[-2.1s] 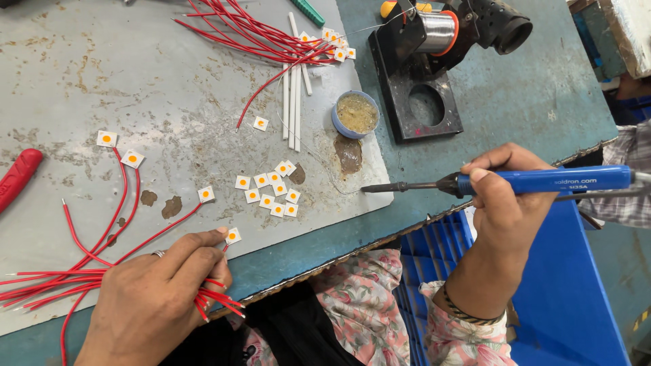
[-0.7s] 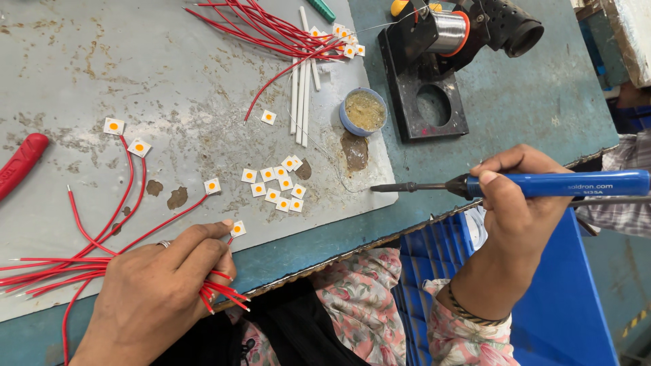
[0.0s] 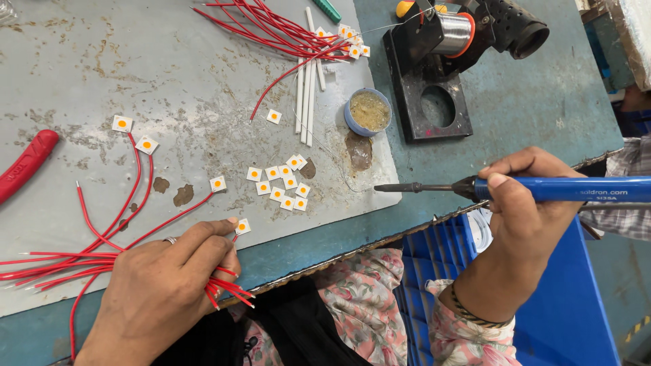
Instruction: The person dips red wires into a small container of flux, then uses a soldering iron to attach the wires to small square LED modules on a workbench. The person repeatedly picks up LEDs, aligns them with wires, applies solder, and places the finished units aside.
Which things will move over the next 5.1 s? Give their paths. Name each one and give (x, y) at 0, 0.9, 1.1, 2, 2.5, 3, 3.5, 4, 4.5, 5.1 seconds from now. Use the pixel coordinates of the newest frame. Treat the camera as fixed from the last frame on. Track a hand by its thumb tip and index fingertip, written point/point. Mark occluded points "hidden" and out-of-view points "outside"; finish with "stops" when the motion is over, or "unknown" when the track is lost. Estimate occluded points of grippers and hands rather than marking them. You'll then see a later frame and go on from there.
blue soldering iron: (498, 188) (383, 220) (375, 217) (390, 203) (301, 150) (285, 159) (287, 163) (271, 163) (267, 171) (376, 163)
loose bunch of red wires: (117, 261) (132, 247) (132, 247) (129, 249) (102, 255) (89, 251) (100, 253) (107, 252) (119, 244) (129, 227)
square white LED module: (242, 227) (242, 227) (242, 227) (242, 227) (179, 154) (167, 145) (208, 141) stops
left hand: (225, 254)/(218, 247) (250, 256)/(235, 242) (249, 255)/(234, 241) (240, 254)/(232, 239) (199, 212)/(189, 194) (193, 212)/(186, 189) (220, 231)/(215, 217) (227, 242)/(221, 231) (238, 238)/(226, 238) (235, 231)/(240, 213)
right hand: (498, 178)/(490, 178) (373, 219)/(377, 209) (359, 216)/(362, 207) (390, 198)/(391, 189) (294, 178)/(287, 160) (277, 199)/(275, 174) (277, 201)/(278, 175) (266, 202)/(263, 178) (266, 208)/(257, 187) (374, 191)/(388, 154)

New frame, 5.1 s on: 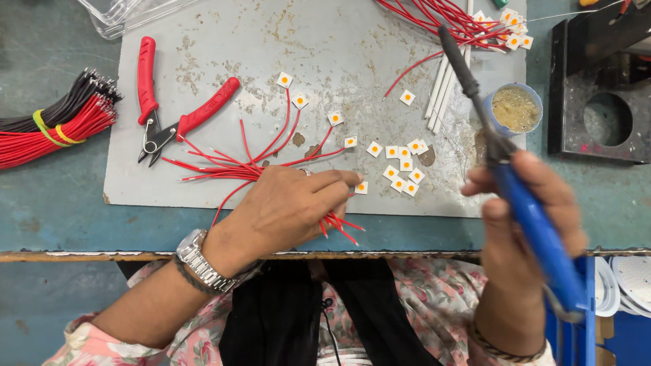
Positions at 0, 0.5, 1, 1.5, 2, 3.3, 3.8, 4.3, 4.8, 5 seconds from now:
blue soldering iron: (506, 173) (536, 237) (487, 214) (479, 216) (489, 212) (508, 207) (423, 125) (418, 162) (412, 164) (411, 163)
loose bunch of red wires: (260, 174) (266, 175) (269, 175) (270, 174) (270, 173) (271, 174) (267, 172) (246, 176) (257, 175) (255, 173)
square white LED module: (361, 187) (361, 187) (361, 187) (361, 187) (361, 187) (361, 187) (361, 187) (342, 117) (362, 168) (358, 173)
left hand: (338, 202)/(347, 188) (344, 210)/(351, 187) (348, 208)/(348, 190) (348, 209)/(345, 195) (349, 210)/(343, 197) (350, 208)/(345, 196) (348, 206)/(346, 194) (330, 158)/(329, 143) (341, 194)/(346, 182) (342, 204)/(344, 194)
right hand: (494, 202)/(524, 166) (567, 245)/(576, 218) (469, 204)/(477, 191) (454, 207)/(462, 194) (475, 202)/(482, 187) (510, 200)/(513, 190) (407, 148)/(404, 131) (382, 192)/(401, 173) (373, 202)/(398, 179) (374, 202)/(398, 178)

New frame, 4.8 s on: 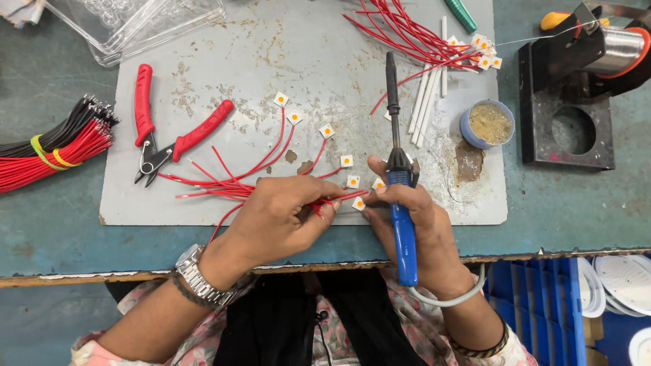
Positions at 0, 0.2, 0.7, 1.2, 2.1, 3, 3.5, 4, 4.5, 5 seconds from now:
blue soldering iron: (400, 176) (399, 175) (394, 178) (392, 182) outside (616, 247) (613, 243) (610, 242) (599, 239) (570, 226)
square white LED module: (353, 181) (349, 186) (353, 198) (353, 190) stops
left hand: (334, 206)/(338, 195) (335, 217)/(337, 207) (336, 223)/(333, 220) (335, 224)/(330, 220) (326, 238)/(317, 234) (333, 233)/(318, 233) (332, 234)/(318, 234) (335, 231)/(321, 232) (334, 236)/(323, 235) (340, 237)/(337, 224)
right hand: (365, 213)/(387, 190) (365, 213)/(387, 189) (365, 215)/(381, 195) (361, 217)/(380, 198) outside (638, 232)/(625, 235) (637, 231)/(622, 235) (633, 229)/(623, 233) (617, 224)/(605, 234) (612, 214)/(592, 221)

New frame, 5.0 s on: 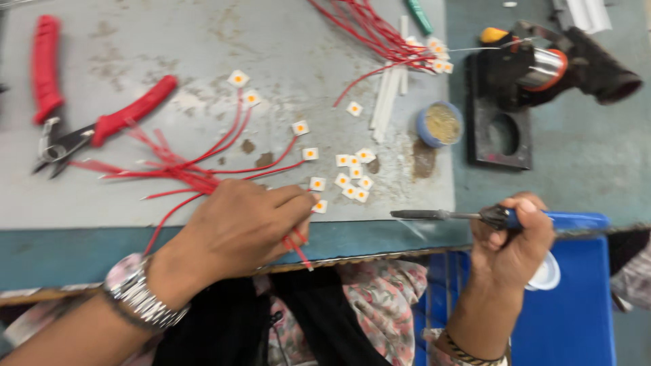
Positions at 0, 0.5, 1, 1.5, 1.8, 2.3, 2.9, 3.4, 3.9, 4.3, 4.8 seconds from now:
blue soldering iron: (498, 217) (460, 219) (448, 216) (453, 229) (447, 226) (446, 177) (379, 169) (364, 167) stops
loose bunch of red wires: (212, 183) (219, 182) (222, 184) (224, 184) (224, 184) (211, 183) (191, 181) (186, 178) (187, 178) (190, 178) (198, 184)
square white LED module: (300, 128) (300, 128) (300, 128) (300, 128) (300, 128) (300, 128) (277, 116) (292, 122) stops
square white LED module: (317, 184) (317, 184) (317, 184) (317, 184) (317, 184) (317, 184) (295, 111) hidden hidden hidden hidden
square white LED module: (319, 206) (319, 206) (319, 206) (319, 206) (319, 206) (319, 206) (296, 112) hidden hidden hidden hidden
left hand: (299, 232)/(297, 218) (306, 222)/(301, 208) (305, 227)/(304, 207) (304, 224)/(300, 211) (304, 223)/(297, 211) (305, 209)/(302, 199) (282, 177)/(278, 156) (289, 179)/(301, 156) (282, 181)/(287, 152) (296, 189)/(296, 175) (294, 201)/(295, 195)
right hand: (529, 206)/(514, 212) (472, 203)/(477, 206) (444, 201)/(444, 207) (438, 214)/(452, 219) (433, 216)/(443, 217) (438, 198)/(441, 177) (364, 189)/(365, 174) (344, 192)/(355, 169) (345, 194)/(358, 171) (344, 194)/(358, 171) (337, 195)/(354, 169)

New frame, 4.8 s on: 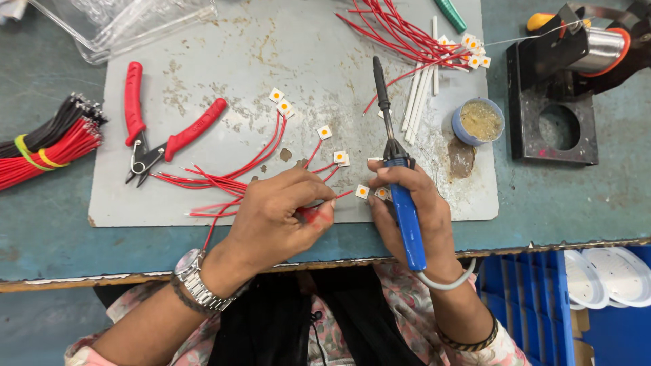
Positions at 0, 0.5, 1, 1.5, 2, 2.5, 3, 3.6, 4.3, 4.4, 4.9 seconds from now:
blue soldering iron: (397, 168) (389, 171) (385, 179) (514, 198) (494, 237) (488, 231) (491, 230) (509, 217) (403, 187) (400, 181) (394, 182)
loose bunch of red wires: (245, 190) (251, 191) (258, 192) (262, 192) (268, 191) (270, 192) (272, 192) (271, 190) (246, 192) (240, 185) (251, 199)
square white LED module: (362, 191) (362, 191) (356, 205) (357, 203) (357, 203) (357, 203) (357, 203) (357, 203) hidden hidden hidden
left hand: (330, 204)/(331, 198) (337, 208)/(332, 203) (341, 228)/(337, 213) (348, 230)/(338, 213) (346, 224)/(339, 212) (349, 229)/(339, 214) (349, 229)/(341, 212) (348, 229)/(341, 212) (324, 184)/(329, 164) (317, 188)/(324, 165) (333, 224)/(335, 212)
right hand: (373, 198)/(388, 171) (369, 198)/(376, 179) (362, 210)/(374, 189) (522, 234)/(544, 186) (493, 230)/(542, 221) (477, 220)/(524, 211) (478, 222)/(538, 209) (518, 204)/(573, 194) (382, 212)/(390, 192) (376, 213)/(389, 188) (367, 220)/(385, 187)

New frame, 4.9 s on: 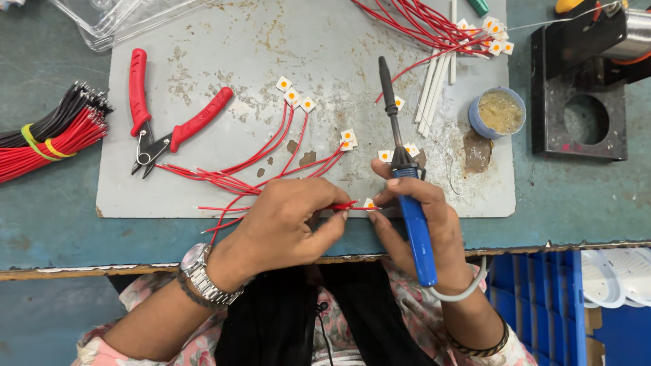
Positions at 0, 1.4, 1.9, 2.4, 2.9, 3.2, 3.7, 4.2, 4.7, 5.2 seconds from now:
blue soldering iron: (405, 175) (418, 187) (647, 255) (631, 242) (630, 232) (613, 235) (521, 228) (505, 226) (512, 230) (502, 223)
loose bunch of red wires: (258, 190) (266, 188) (267, 189) (268, 190) (271, 192) (275, 189) (279, 188) (280, 186) stops
left hand: (341, 218)/(344, 205) (343, 240)/(342, 217) (342, 240)/(338, 223) (348, 243)/(341, 225) (348, 246)/(354, 212) (352, 243)/(350, 214) (356, 233)/(356, 211) (358, 235)/(356, 208) (360, 232)/(350, 213) (361, 233)/(350, 213)
right hand: (376, 213)/(396, 181) (397, 214)/(415, 185) outside/(647, 244) (639, 227)/(629, 228) (650, 218)/(638, 225) outside/(646, 232) (528, 219)/(550, 218) (491, 215)/(501, 216) (503, 221)/(521, 221) (487, 213)/(501, 211)

